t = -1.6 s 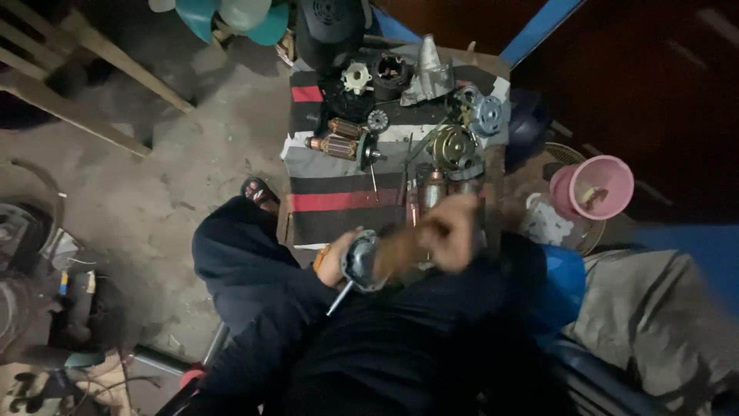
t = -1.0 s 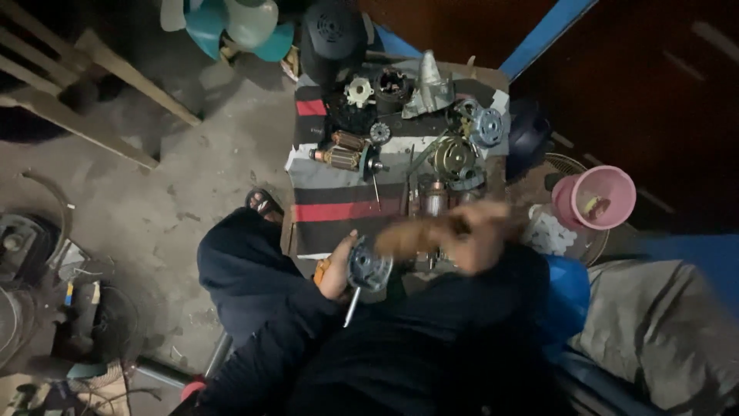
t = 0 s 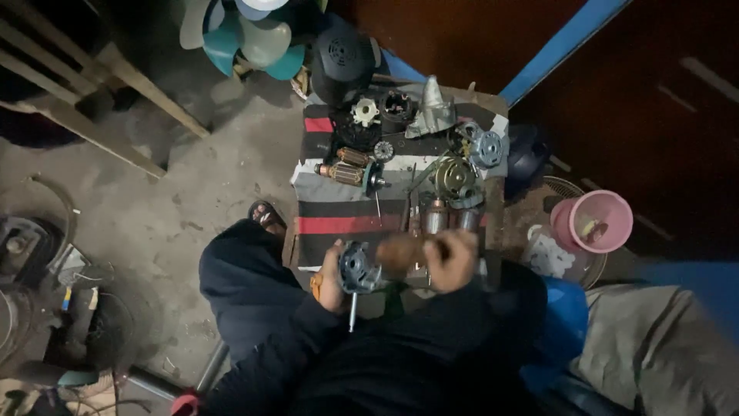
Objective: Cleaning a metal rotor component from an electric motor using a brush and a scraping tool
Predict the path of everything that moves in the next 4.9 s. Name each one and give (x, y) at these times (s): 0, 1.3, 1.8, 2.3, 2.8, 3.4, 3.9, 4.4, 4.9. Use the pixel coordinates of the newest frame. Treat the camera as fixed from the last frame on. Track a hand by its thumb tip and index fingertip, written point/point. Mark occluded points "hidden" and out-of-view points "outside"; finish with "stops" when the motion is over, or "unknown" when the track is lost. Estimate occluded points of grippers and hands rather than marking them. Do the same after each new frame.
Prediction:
round silver motor housing with protruding rod: (358, 267) (358, 268) (363, 265) (362, 282) (367, 275) (371, 283) (370, 263) (379, 263) (380, 274)
wooden brush with black bristles: (406, 252) (395, 264) (389, 288) (419, 234) (416, 247) (410, 237) (428, 230) (408, 239) (408, 247)
left hand: (338, 243)/(362, 246) (341, 242)/(363, 247) (347, 243)/(365, 254) (350, 260)/(361, 260) (349, 245)/(375, 253) (357, 252)/(375, 257) (350, 246)/(374, 246) (366, 242)/(377, 243) (343, 238)/(395, 247)
right hand: (422, 245)/(430, 241) (420, 251)/(442, 241) (405, 273)/(417, 260) (429, 245)/(442, 235) (437, 244)/(444, 241) (426, 240)/(435, 239) (454, 232)/(445, 243) (432, 246)/(409, 250) (420, 260)/(429, 259)

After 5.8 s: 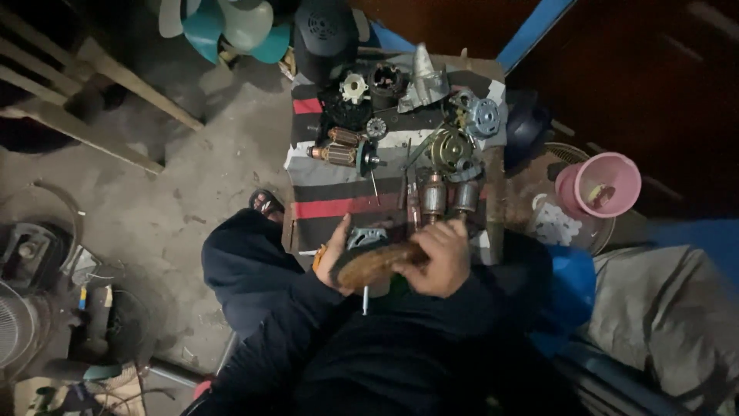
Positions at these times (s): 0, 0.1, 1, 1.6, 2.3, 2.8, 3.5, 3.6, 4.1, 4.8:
round silver motor housing with protruding rod: (366, 243) (364, 255) (365, 245) (386, 246) (379, 239) (353, 226) (345, 219) (353, 224) (339, 215) (339, 210)
wooden brush with black bristles: (375, 266) (401, 230) (432, 213) (459, 198) (424, 199) (397, 221) (410, 200) (385, 206) (387, 210) (386, 222)
left hand: (342, 222)/(382, 227) (341, 222)/(380, 227) (350, 226)/(373, 229) (370, 231)/(389, 225) (399, 263)/(369, 214) (381, 240)/(341, 203) (361, 235)/(326, 202) (368, 238)/(334, 203) (366, 230)/(320, 193) (311, 189)/(332, 188)
right hand: (406, 253)/(423, 244) (415, 230)/(431, 228) (451, 220)/(455, 205) (402, 236)/(409, 221) (399, 233)/(405, 215) (412, 244)/(414, 230) (419, 230)/(424, 217) (405, 236)/(411, 219) (400, 236)/(403, 218) (399, 245)/(401, 233)

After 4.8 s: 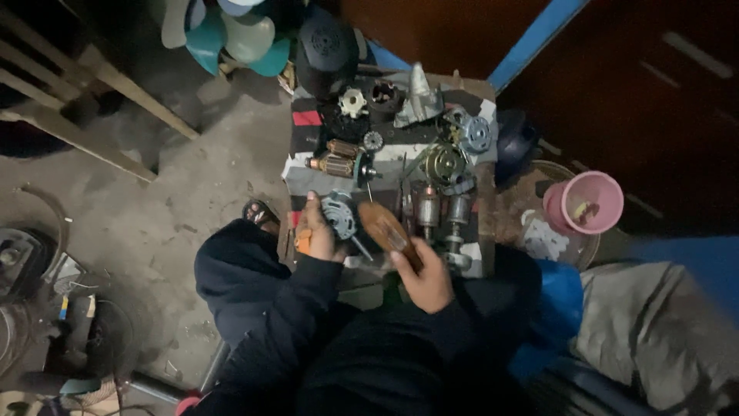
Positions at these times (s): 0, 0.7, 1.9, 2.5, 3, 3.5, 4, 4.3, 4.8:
round silver motor housing with protruding rod: (338, 216) (328, 216) (349, 237) (368, 246) (363, 248) (343, 236) (337, 226) (340, 222) (344, 224)
wooden brush with black bristles: (385, 230) (379, 237) (425, 226) (377, 286) (418, 221) (420, 216) (409, 229) (398, 237) (424, 230)
left hand: (312, 195)/(332, 194) (305, 196)/(321, 194) (336, 209)/(345, 215) (363, 222)/(375, 230) (354, 215)/(368, 225) (321, 211)/(332, 213) (310, 202)/(316, 211) (312, 203)/(318, 209) (319, 193)/(344, 195)
right hand: (397, 253)/(399, 241) (393, 258)/(395, 246) (438, 227)/(450, 215) (393, 256)/(407, 243) (441, 207)/(447, 214) (438, 220)/(439, 222) (421, 228)/(434, 234) (414, 238)/(433, 242) (443, 234)/(451, 243)

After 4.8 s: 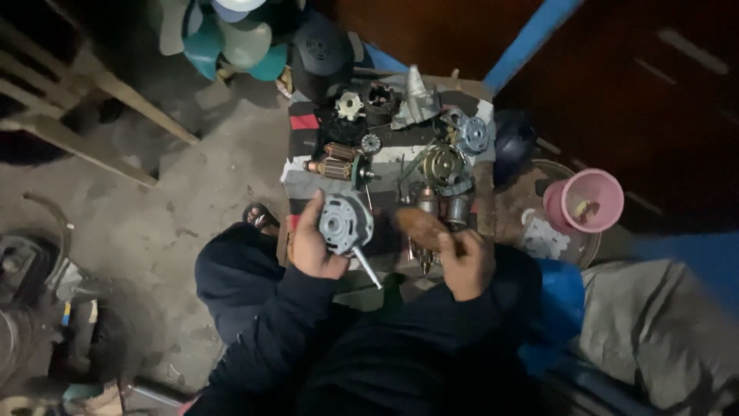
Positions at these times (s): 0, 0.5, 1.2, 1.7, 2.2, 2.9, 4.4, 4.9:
round silver motor housing with protruding rod: (343, 224) (373, 222) (366, 227) (364, 220) (348, 205) (370, 224) (363, 247) (360, 239)
wooden brush with black bristles: (424, 229) (435, 203) (436, 180) (397, 200) (387, 219) (390, 264) (410, 227) (418, 221)
left hand: (318, 193)/(342, 195) (346, 207)/(365, 204) (364, 225)/(369, 209) (356, 213)/(363, 197) (340, 201)/(343, 185) (361, 217)/(369, 207) (361, 240)/(368, 224) (353, 225)/(364, 215)
right hand: (443, 232)/(451, 241) (406, 245)/(409, 234) (420, 223)/(418, 213) (419, 226)/(404, 231) (411, 240)/(405, 260) (423, 256)/(420, 239) (428, 231)/(428, 225) (436, 227)/(437, 217)

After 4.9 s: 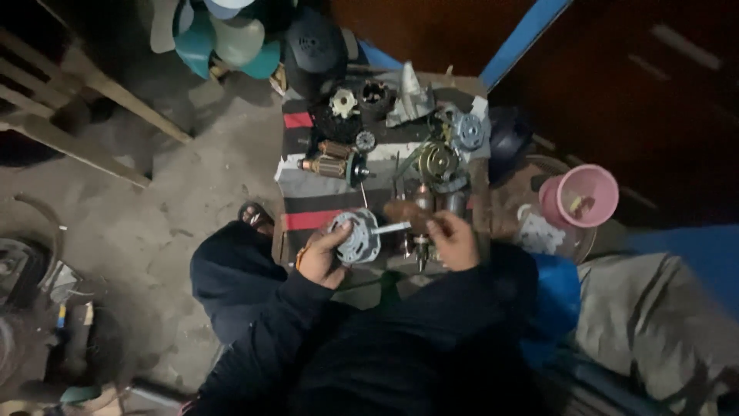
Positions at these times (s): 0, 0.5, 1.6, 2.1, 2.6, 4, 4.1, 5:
round silver motor housing with protruding rod: (354, 237) (341, 228) (369, 232) (372, 236) (324, 212) (344, 221) (347, 222) (374, 242)
wooden brush with black bristles: (413, 217) (394, 233) (430, 163) (406, 165) (377, 231) (412, 201) (385, 201) (391, 193)
left hand: (347, 223)/(358, 213) (330, 210)/(343, 204) (373, 231)/(371, 210) (362, 211)/(366, 217) (297, 189)/(312, 204) (325, 197)/(332, 201) (329, 200)/(333, 203) (359, 218)/(358, 215)
right hand: (431, 223)/(432, 213) (414, 235)/(415, 227) (393, 209)/(396, 198) (383, 215)/(384, 196) (396, 242)/(402, 233) (423, 223)/(423, 228) (400, 229)/(402, 235) (403, 222)/(406, 233)

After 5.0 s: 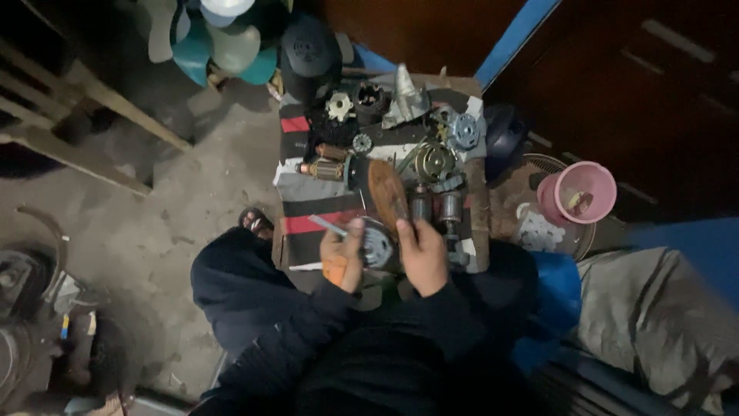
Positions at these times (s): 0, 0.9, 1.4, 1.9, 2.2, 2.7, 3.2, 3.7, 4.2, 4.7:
round silver motor housing with protruding rod: (373, 245) (346, 240) (337, 238) (341, 232) (340, 233) (348, 234) (339, 224) (347, 227) (316, 217) (335, 226)
wooden brush with black bristles: (388, 196) (407, 207) (399, 231) (416, 221) (415, 214) (374, 206) (368, 224) (375, 211) (386, 237) (375, 225)
left hand: (357, 222)/(356, 219) (327, 213)/(330, 226) (325, 207)/(327, 221) (323, 209)/(325, 222) (318, 206)/(325, 216) (325, 205)/(332, 213) (322, 205)/(326, 220) (328, 206)/(333, 220) (292, 198)/(308, 197) (314, 204)/(323, 210)
right hand: (400, 225)/(404, 236) (426, 224)/(428, 214) (424, 234)/(434, 217) (438, 228)/(448, 216) (436, 219)/(449, 213) (393, 235)/(389, 234) (390, 242)/(391, 244) (401, 231)/(388, 236) (414, 242)/(409, 248) (394, 247)/(398, 241)

